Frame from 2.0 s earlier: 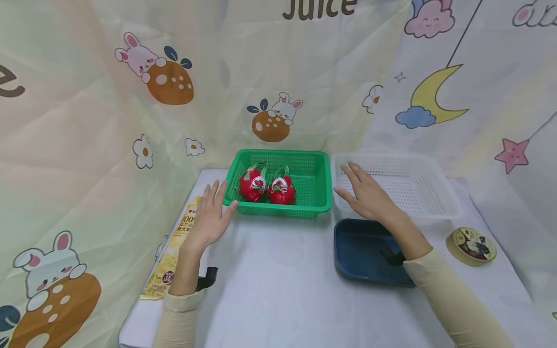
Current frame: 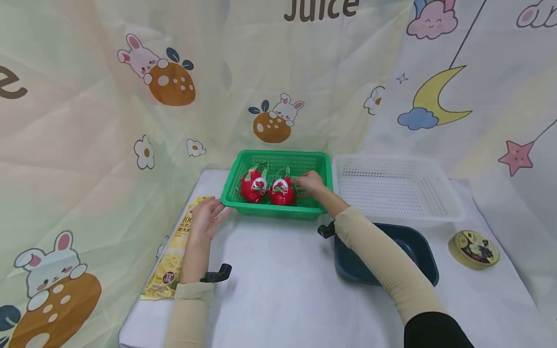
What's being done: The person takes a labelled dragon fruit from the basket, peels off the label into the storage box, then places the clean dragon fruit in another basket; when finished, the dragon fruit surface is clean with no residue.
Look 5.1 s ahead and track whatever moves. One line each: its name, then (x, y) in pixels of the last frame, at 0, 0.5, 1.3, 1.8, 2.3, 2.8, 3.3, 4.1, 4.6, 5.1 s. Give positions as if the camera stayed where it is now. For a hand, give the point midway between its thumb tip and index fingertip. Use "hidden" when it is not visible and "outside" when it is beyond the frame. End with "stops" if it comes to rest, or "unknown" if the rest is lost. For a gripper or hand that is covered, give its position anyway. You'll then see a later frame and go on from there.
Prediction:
red dragon fruit: (282, 191) (282, 192) (284, 191) (286, 185) (289, 182) (290, 185) (290, 200) (284, 239) (278, 259) (283, 262)
round red and white sticker label: (280, 186) (281, 186) (285, 185) (287, 178) (291, 175) (294, 178) (296, 196) (291, 239) (283, 261) (285, 265)
right hand: (298, 179) (297, 181) (300, 179) (303, 172) (307, 168) (309, 168) (311, 183) (307, 221) (301, 240) (305, 244)

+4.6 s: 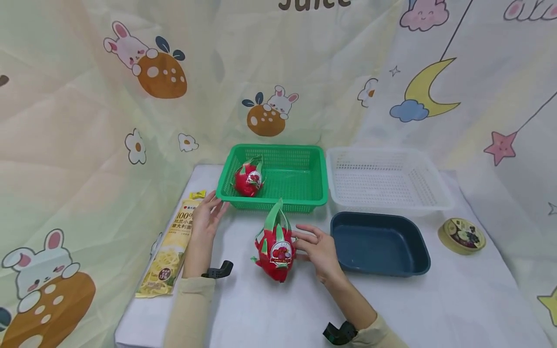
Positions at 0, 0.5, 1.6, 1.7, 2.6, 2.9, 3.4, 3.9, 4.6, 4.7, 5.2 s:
left hand: (218, 194) (218, 194) (215, 198) (215, 200) (241, 207) (257, 210) (267, 214) (273, 219) stops
right hand: (298, 233) (302, 236) (303, 236) (303, 236) (308, 227) (305, 231) (298, 238) stops

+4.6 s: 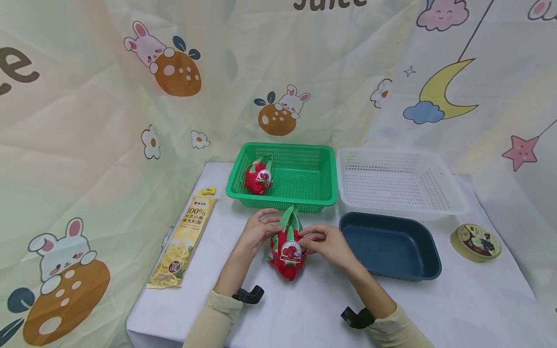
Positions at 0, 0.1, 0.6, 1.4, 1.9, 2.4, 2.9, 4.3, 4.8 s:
round red and white sticker label: (292, 252) (292, 251) (293, 250) (294, 250) (297, 249) (299, 246) (303, 242) (364, 230) (362, 236)
right hand: (301, 240) (302, 239) (302, 239) (304, 237) (305, 235) (308, 233) (313, 229) (375, 217) (372, 224)

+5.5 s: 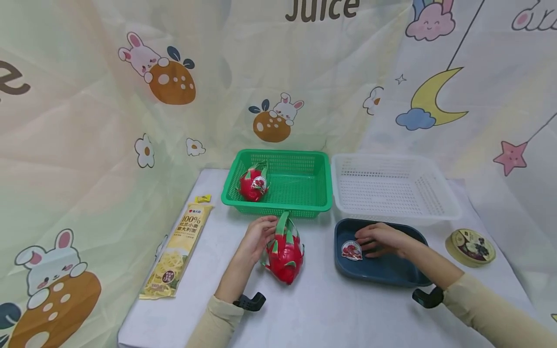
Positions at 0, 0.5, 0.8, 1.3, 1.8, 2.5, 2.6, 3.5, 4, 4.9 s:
right hand: (361, 237) (361, 239) (359, 248) (354, 244) (340, 239) (318, 239) (314, 240) (304, 240) stops

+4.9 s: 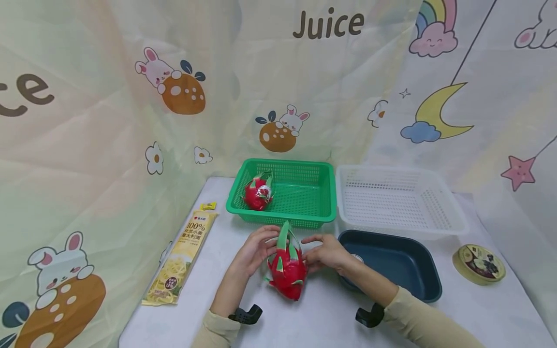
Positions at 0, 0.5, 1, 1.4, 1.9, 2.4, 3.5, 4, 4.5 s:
red dragon fruit: (288, 270) (294, 276) (308, 262) (335, 238) (361, 213) (372, 201) (364, 205) stops
left hand: (279, 231) (275, 228) (278, 225) (287, 223) (311, 229) (327, 234) (339, 222) (340, 222) (336, 224)
right hand: (306, 252) (310, 252) (327, 243) (356, 223) (386, 201) (397, 190) (381, 192) (378, 190) unknown

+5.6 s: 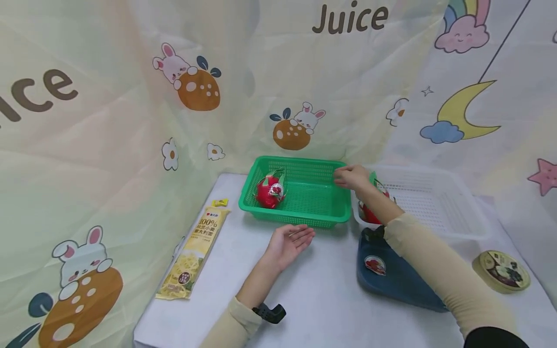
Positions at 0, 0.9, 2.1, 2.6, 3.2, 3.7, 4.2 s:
red dragon fruit: (270, 191) (270, 191) (270, 191) (269, 191) (271, 193) (274, 193) (281, 187)
left hand: (305, 228) (256, 219) (236, 212) stops
right hand: (339, 173) (297, 187) (287, 195) (289, 194) (291, 193) (292, 189) (301, 179)

